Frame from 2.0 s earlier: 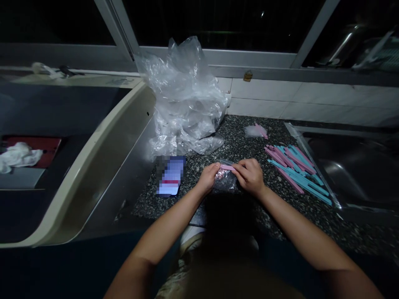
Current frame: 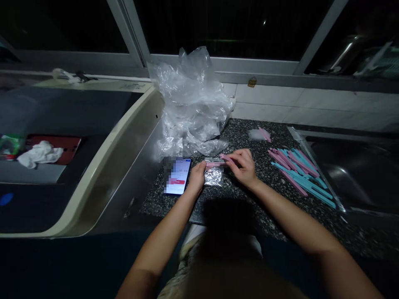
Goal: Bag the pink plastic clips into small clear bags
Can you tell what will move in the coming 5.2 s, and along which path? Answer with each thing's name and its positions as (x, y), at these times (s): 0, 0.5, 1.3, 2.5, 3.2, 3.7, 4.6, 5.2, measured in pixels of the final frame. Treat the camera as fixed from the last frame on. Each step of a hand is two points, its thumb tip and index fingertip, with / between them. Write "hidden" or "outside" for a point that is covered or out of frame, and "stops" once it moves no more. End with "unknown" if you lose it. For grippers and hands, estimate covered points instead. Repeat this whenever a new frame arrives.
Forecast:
pink plastic sealing clip: (217, 163) (227, 165) (235, 165) (237, 169) (243, 166) (238, 168) (235, 171) (235, 171)
small folded clear plastic bag: (213, 174) (214, 173) (213, 173) (216, 174) (219, 175) (223, 178) stops
left hand: (206, 160)/(210, 167) (207, 160)/(209, 166) (206, 159)/(208, 169) (209, 162)/(211, 169) (218, 168)/(216, 168) (224, 172)/(221, 171) (222, 168)/(220, 174) (223, 168)/(221, 176)
right hand: (227, 161)/(225, 158) (242, 161)/(242, 159) (256, 165)/(254, 163) (239, 173)/(240, 167) (246, 168)/(245, 168) (240, 170)/(240, 170) (236, 174)/(236, 173) (240, 174)/(242, 167)

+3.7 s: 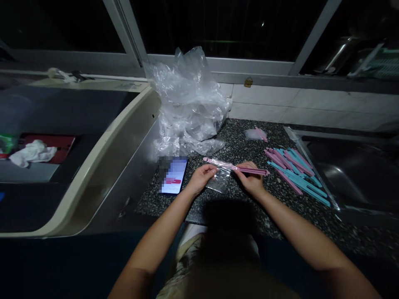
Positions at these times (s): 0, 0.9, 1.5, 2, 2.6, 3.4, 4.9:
pink plastic sealing clip: (234, 167) (230, 170) (230, 170) (225, 169) (221, 166) stops
left hand: (219, 171)/(217, 171) (217, 167)/(215, 173) (218, 167)/(217, 175) (218, 168)/(216, 175) (217, 167)/(214, 178) (219, 173)/(219, 175) (220, 169)/(217, 170)

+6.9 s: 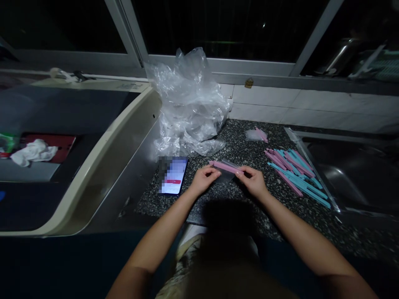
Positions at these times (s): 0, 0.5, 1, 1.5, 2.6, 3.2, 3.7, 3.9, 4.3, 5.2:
pink plastic sealing clip: (227, 168) (229, 168) (227, 161) (207, 161) (258, 133) stops
small folded clear plastic bag: (226, 175) (227, 175) (227, 169) (205, 169) (251, 137) stops
clear plastic bag: hidden hidden hidden hidden hidden hidden (174, 149) (172, 148) (176, 142) (236, 177)
left hand: (221, 172)/(220, 175) (222, 169)/(219, 168) (221, 160)/(220, 162) (203, 157)/(202, 160) (253, 140)/(248, 137) (204, 152)/(203, 150) (167, 148)/(165, 143) (165, 148)/(167, 148) (164, 135)/(167, 137) (207, 169)/(207, 168)
right hand: (235, 173)/(234, 173) (237, 173)/(236, 174) (234, 173)/(236, 164) (214, 167)/(212, 163) (260, 136)/(262, 134) (222, 141)/(222, 137) (181, 149)/(182, 151) (177, 148)/(179, 150) (182, 136)/(182, 139) (260, 179)/(261, 182)

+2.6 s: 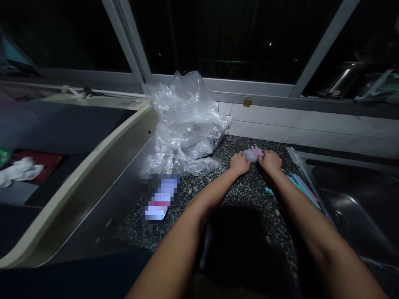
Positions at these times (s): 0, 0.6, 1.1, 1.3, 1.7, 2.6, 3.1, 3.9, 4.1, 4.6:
clear plastic bag: hidden hidden (167, 165) (166, 165) (168, 161) (228, 204) (242, 204) (226, 192) (224, 197) (224, 219)
left hand: (251, 161)/(247, 156) (197, 172)/(196, 170) (161, 164)/(160, 158) (159, 164)/(161, 164) (155, 154)/(158, 155) (197, 193)/(198, 190) (218, 205)/(223, 193) (215, 198)/(210, 200) (209, 197)/(205, 199) (185, 236)/(192, 233)
right hand: (259, 156)/(262, 153) (217, 160)/(219, 155) (174, 167)/(176, 167) (171, 165)/(173, 166) (174, 155)/(175, 157) (255, 209)/(256, 213) (269, 197)/(268, 199) (245, 211)/(251, 196) (240, 200)/(240, 194) (268, 249)/(259, 244)

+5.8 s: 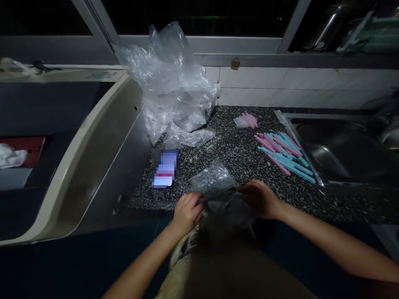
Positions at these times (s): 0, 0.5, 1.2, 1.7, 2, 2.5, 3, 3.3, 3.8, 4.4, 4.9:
clear plastic bag: (219, 192) (209, 178) (202, 180) (203, 181) (203, 180) (212, 178) (220, 176) (220, 174) (221, 170) (225, 160) (220, 188)
left hand: (201, 205)/(208, 202) (197, 195)/(199, 197) (195, 200)/(195, 208) (195, 213)/(195, 201) (200, 207)/(203, 203) (205, 188)/(204, 180) (211, 165)/(209, 161) (213, 157)/(209, 164) (216, 153)/(212, 155) (215, 164)/(214, 164) (211, 199)/(210, 199)
right hand: (244, 197)/(239, 194) (224, 171)/(226, 173) (217, 179)/(218, 180) (217, 194)/(218, 195) (216, 197)/(216, 196) (226, 180)/(226, 182) (236, 163)/(237, 164) (235, 162)/(237, 160) (235, 157)/(237, 158) (233, 168)/(233, 167) (234, 195)/(236, 198)

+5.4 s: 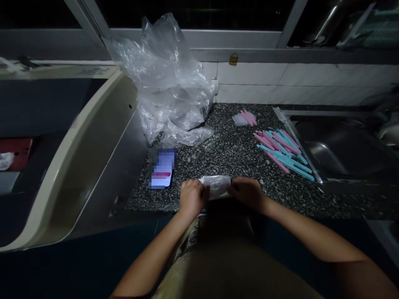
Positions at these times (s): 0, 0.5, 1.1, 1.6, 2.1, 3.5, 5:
clear plastic bag: (216, 186) (216, 185) (224, 179) (222, 176) (221, 173) (229, 164) (217, 158)
left hand: (207, 186)/(202, 194) (207, 184)/(201, 186) (221, 188)/(221, 183) (217, 172)/(217, 169) (221, 157)/(217, 158) (223, 162)/(213, 172) (216, 153)/(214, 154)
right hand: (229, 187)/(234, 191) (230, 190)/(233, 193) (229, 182)/(230, 185) (229, 173)/(229, 175) (232, 162)/(234, 165) (234, 150)/(234, 152) (252, 157)/(253, 156)

